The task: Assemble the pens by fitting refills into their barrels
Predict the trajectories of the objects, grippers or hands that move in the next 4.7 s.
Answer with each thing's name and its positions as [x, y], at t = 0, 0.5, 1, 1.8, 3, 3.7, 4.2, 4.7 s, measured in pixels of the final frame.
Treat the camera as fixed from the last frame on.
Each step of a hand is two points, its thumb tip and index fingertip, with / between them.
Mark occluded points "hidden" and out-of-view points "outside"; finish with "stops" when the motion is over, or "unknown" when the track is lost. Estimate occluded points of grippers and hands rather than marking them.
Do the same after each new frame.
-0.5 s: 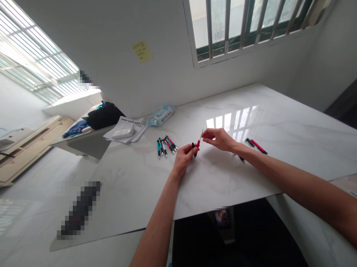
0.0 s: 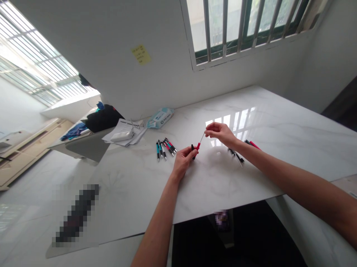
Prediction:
black pen grip section: [192, 147] [192, 147] [192, 147] [196, 149] [206, 131] [203, 137] [201, 143] [202, 143]
left hand: [198, 150]/[199, 149] [198, 150]/[198, 149] [198, 150]/[199, 150] [202, 152]/[202, 154] [192, 149]/[191, 146] [194, 150]/[193, 147] stops
right hand: [205, 133]/[207, 130] [207, 130]/[207, 125] [207, 131]/[206, 125] [198, 153]/[197, 149] [209, 130]/[209, 129] [208, 137]/[204, 135] [206, 141]/[206, 143] [207, 143]/[206, 143]

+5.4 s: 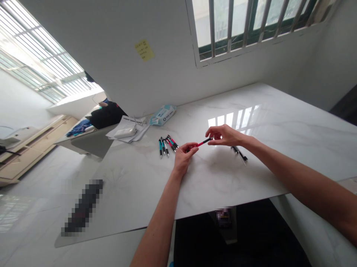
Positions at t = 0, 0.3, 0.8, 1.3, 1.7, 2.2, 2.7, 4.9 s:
red pen barrel with refill: [199, 145] [198, 145] [198, 145] [194, 144] [191, 146] [170, 142] [168, 138] [168, 138]
black pen grip section: [207, 140] [206, 142] [207, 143] [205, 143] [201, 144] [186, 143] [173, 143] [173, 143]
black pen grip section: [235, 150] [235, 150] [235, 150] [235, 150] [235, 150] [235, 150] hidden [186, 132]
left hand: [199, 148]/[197, 145] [199, 148]/[197, 145] [197, 147]/[193, 139] [186, 141]/[182, 139] [194, 145]/[192, 150] [186, 146]/[186, 152] [187, 146]/[187, 151] [187, 131]/[189, 131]
right hand: [209, 144]/[208, 140] [208, 145]/[208, 141] [208, 145]/[210, 145] [206, 145]/[202, 147] [203, 146]/[200, 147] [177, 146]/[177, 142] [187, 144]/[188, 144] [227, 146]/[227, 146]

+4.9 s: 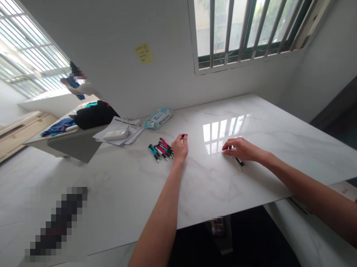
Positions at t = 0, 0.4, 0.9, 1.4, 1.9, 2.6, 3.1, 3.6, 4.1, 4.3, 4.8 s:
black pen grip section: [183, 136] [194, 137] [203, 143] [204, 145] [206, 146] [205, 147] [205, 146] [205, 146] [204, 146] [204, 145] [203, 141]
left hand: [186, 136]/[187, 136] [195, 136]/[199, 138] [207, 142]/[208, 146] [210, 145]/[212, 148] [210, 146]/[212, 149] [211, 146]/[212, 149] [213, 147]/[209, 146] [213, 146]/[208, 146] [213, 146]/[208, 146] [213, 146]/[208, 146] [212, 144]/[208, 143]
right hand: [225, 152]/[224, 152] [223, 145]/[221, 146] [209, 142]/[208, 139] [210, 144]/[209, 141] [211, 145]/[209, 142] [211, 144]/[211, 146] [211, 144]/[215, 149] [211, 143]/[214, 149] [211, 144]/[211, 148] [211, 144]/[211, 148] [210, 142]/[214, 149]

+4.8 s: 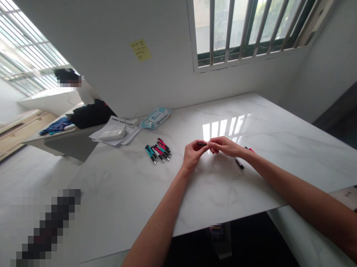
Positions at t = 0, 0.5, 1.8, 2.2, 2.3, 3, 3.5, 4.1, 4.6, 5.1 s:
black pen barrel: [239, 164] [239, 164] [215, 152] [214, 152] [213, 152] [215, 155] stops
black pen grip section: [201, 144] [202, 142] [209, 143] [209, 143] [208, 143] [214, 147] stops
left hand: [211, 146]/[207, 145] [209, 145]/[207, 144] [216, 148]/[217, 149] [215, 147]/[216, 146] [215, 147]/[216, 146] [219, 152]/[221, 152] [221, 154]/[220, 156] [220, 154]/[221, 152] stops
right hand: [209, 145]/[213, 152] [209, 144]/[212, 153] [219, 161]/[211, 141] [232, 160]/[231, 161] [232, 159]/[231, 161] [223, 142]/[223, 141] [214, 145]/[217, 145] [216, 144]/[219, 143] [219, 144]/[221, 143] [218, 145]/[218, 146]

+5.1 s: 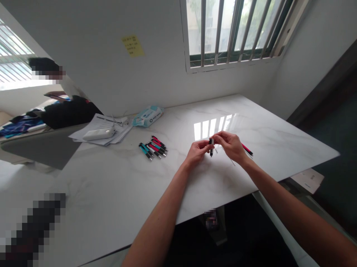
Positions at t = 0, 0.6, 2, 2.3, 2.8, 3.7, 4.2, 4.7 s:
black pen barrel: [211, 148] [211, 149] [211, 150] [212, 150] [202, 143] [195, 142] [190, 141] [191, 142]
black pen grip section: [210, 141] [210, 140] [212, 143] [212, 143] [202, 135] [197, 135] [194, 139] [195, 139]
thin pen refill: [231, 160] [227, 153] [222, 130] [218, 133] [205, 127] [202, 127] [204, 132] [205, 132]
left hand: [216, 146]/[215, 145] [214, 144]/[214, 144] [217, 147]/[217, 146] [217, 147]/[217, 147] [206, 138]/[206, 136] [200, 138]/[200, 136] [196, 141]/[196, 139] [197, 141]/[197, 140]
right hand: [214, 137]/[213, 139] [227, 152]/[228, 151] [221, 133]/[221, 131] [216, 137]/[217, 135] [218, 151]/[217, 154] [206, 137]/[204, 138] [211, 127]/[211, 124] [209, 130]/[208, 126]

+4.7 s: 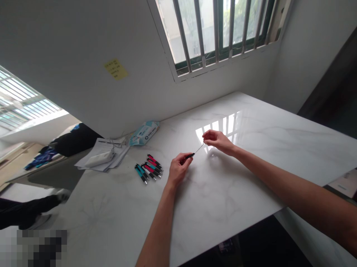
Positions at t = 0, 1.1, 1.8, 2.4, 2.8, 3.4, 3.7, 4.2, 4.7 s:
black pen barrel: [187, 159] [187, 158] [191, 158] [179, 159] [180, 159] [186, 161] [189, 161] [190, 160] [192, 159]
black pen grip section: [191, 155] [191, 155] [196, 154] [205, 142] [205, 143] [202, 149] [201, 151] [200, 153] [201, 156]
thin pen refill: [199, 149] [199, 149] [203, 148] [190, 149] [192, 150] [194, 156] hidden hidden hidden
left hand: [192, 158]/[194, 155] [193, 158]/[194, 155] [199, 159]/[200, 156] [185, 156]/[185, 153] [186, 157]/[187, 154] [192, 159]/[193, 156] [195, 160]/[196, 157] [194, 160]/[197, 156] [198, 158]/[199, 158]
right hand: [205, 143]/[203, 138] [204, 144]/[203, 140] [198, 156]/[198, 153] [205, 145]/[202, 142] [207, 146]/[202, 144] [203, 152]/[199, 151] [202, 153]/[198, 152] [201, 155]/[198, 154] [199, 155]/[205, 158]

